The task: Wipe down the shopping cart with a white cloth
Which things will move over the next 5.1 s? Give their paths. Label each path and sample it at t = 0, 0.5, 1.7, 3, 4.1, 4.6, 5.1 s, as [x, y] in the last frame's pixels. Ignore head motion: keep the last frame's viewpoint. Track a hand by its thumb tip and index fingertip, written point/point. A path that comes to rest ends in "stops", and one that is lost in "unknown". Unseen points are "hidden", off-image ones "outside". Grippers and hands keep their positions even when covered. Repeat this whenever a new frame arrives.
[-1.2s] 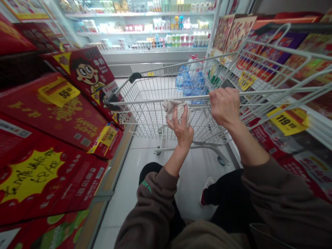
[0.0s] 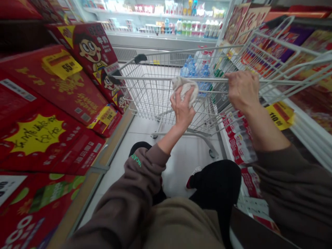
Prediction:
white cloth: [185, 91] [202, 99] [215, 96] [234, 90] [207, 93] [195, 95] [184, 95]
left hand: [188, 104]/[193, 89] [202, 112]/[212, 99] [213, 110]/[226, 98] [232, 106]/[249, 100] [204, 105]/[218, 92] [193, 108]/[203, 92] [182, 107]/[195, 96]
right hand: [230, 77]/[223, 81] [237, 74]/[226, 82] [264, 82]/[248, 79] [271, 75]/[261, 80] [232, 80]/[222, 77] [218, 80]/[210, 78] [215, 78]/[210, 81]

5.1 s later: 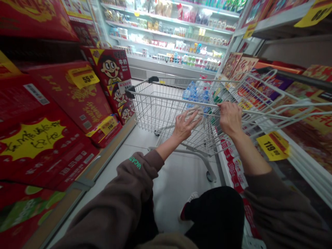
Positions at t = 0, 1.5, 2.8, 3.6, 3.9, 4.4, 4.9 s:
white cloth: [192, 116] [156, 109] [140, 112] [127, 113] [131, 118] [127, 114] [131, 121]
left hand: [188, 127]/[201, 118] [158, 118]/[159, 107] [144, 118]/[140, 104] [135, 117]/[127, 108] [136, 123]/[133, 114] [132, 118]/[128, 110] [129, 123]/[126, 115]
right hand: [222, 107]/[216, 107] [210, 103]/[205, 102] [192, 102]/[191, 108] [177, 104]/[183, 111] [177, 104]/[183, 111] [178, 107]/[184, 113] [179, 108]/[185, 114]

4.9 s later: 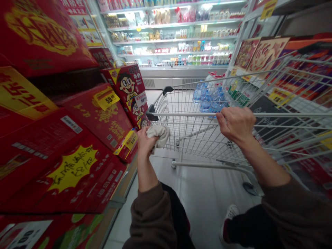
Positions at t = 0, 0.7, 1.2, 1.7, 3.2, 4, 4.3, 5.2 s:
white cloth: [158, 135] [154, 129] [156, 135] [159, 139] [161, 135] [165, 140] [169, 136] [170, 137]
left hand: [157, 138]/[152, 129] [165, 126]/[144, 124] [160, 138]/[153, 126] [160, 147]/[162, 133] [162, 142]/[165, 130] [164, 146]/[167, 133] [168, 144]/[171, 132] [170, 145]/[173, 130]

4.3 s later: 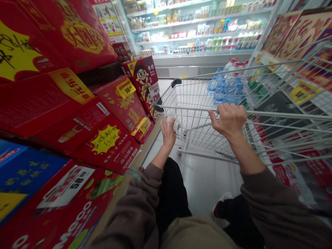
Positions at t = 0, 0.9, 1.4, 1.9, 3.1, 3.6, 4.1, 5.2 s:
white cloth: [172, 124] [173, 124] [174, 125] [178, 127] [183, 128] [185, 133] [188, 135] [190, 134]
left hand: [171, 131]/[174, 120] [172, 131]/[176, 119] [174, 131]/[177, 121] [179, 133]/[180, 123] [187, 134]/[185, 126] [187, 136]/[188, 128] [188, 140]/[193, 132] [189, 140]/[195, 128]

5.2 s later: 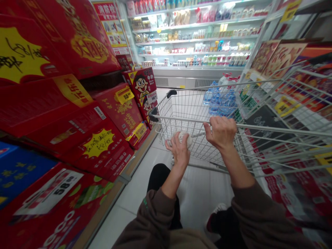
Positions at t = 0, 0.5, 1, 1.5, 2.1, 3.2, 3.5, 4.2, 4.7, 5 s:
white cloth: [182, 140] [182, 143] [184, 144] [189, 145] [189, 144] [202, 140] [199, 146] [204, 142] [206, 146] [211, 140]
left hand: [182, 146]/[187, 134] [182, 148]/[187, 138] [185, 150]/[190, 142] [190, 152]/[196, 143] [190, 152]/[196, 142] [202, 147]/[211, 139] [201, 150]/[209, 146] [206, 148]/[214, 141] [208, 150]/[216, 146] [214, 146]/[223, 140]
right hand: [203, 123]/[210, 126] [203, 123]/[210, 126] [204, 123]/[211, 126] [205, 123]/[210, 126] [202, 123]/[209, 125] [240, 125]/[243, 125] [236, 125]/[240, 126] [233, 124]/[237, 123] [233, 124]/[235, 121] [250, 127]/[248, 120]

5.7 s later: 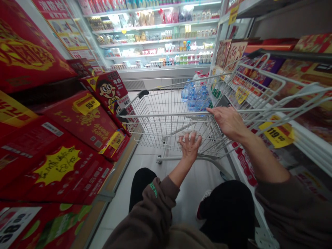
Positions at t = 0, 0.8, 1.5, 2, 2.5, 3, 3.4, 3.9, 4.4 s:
white cloth: [190, 140] [194, 140] [197, 140] [198, 141] [206, 133] [203, 135] [206, 138] [214, 131] [214, 138]
left hand: [196, 140]/[200, 137] [199, 142]/[204, 138] [202, 142]/[208, 138] [204, 141]/[209, 139] [213, 136]/[218, 134] [209, 140]/[214, 136] [213, 139]/[218, 137] [221, 136]/[227, 133] [220, 140]/[225, 137]
right hand: [214, 115]/[205, 110] [219, 115]/[219, 112] [218, 116]/[218, 113] [218, 116]/[219, 113] [218, 116]/[219, 113] [217, 117]/[218, 113] [217, 117]/[218, 113] [228, 112]/[224, 116] [237, 106]/[228, 115]

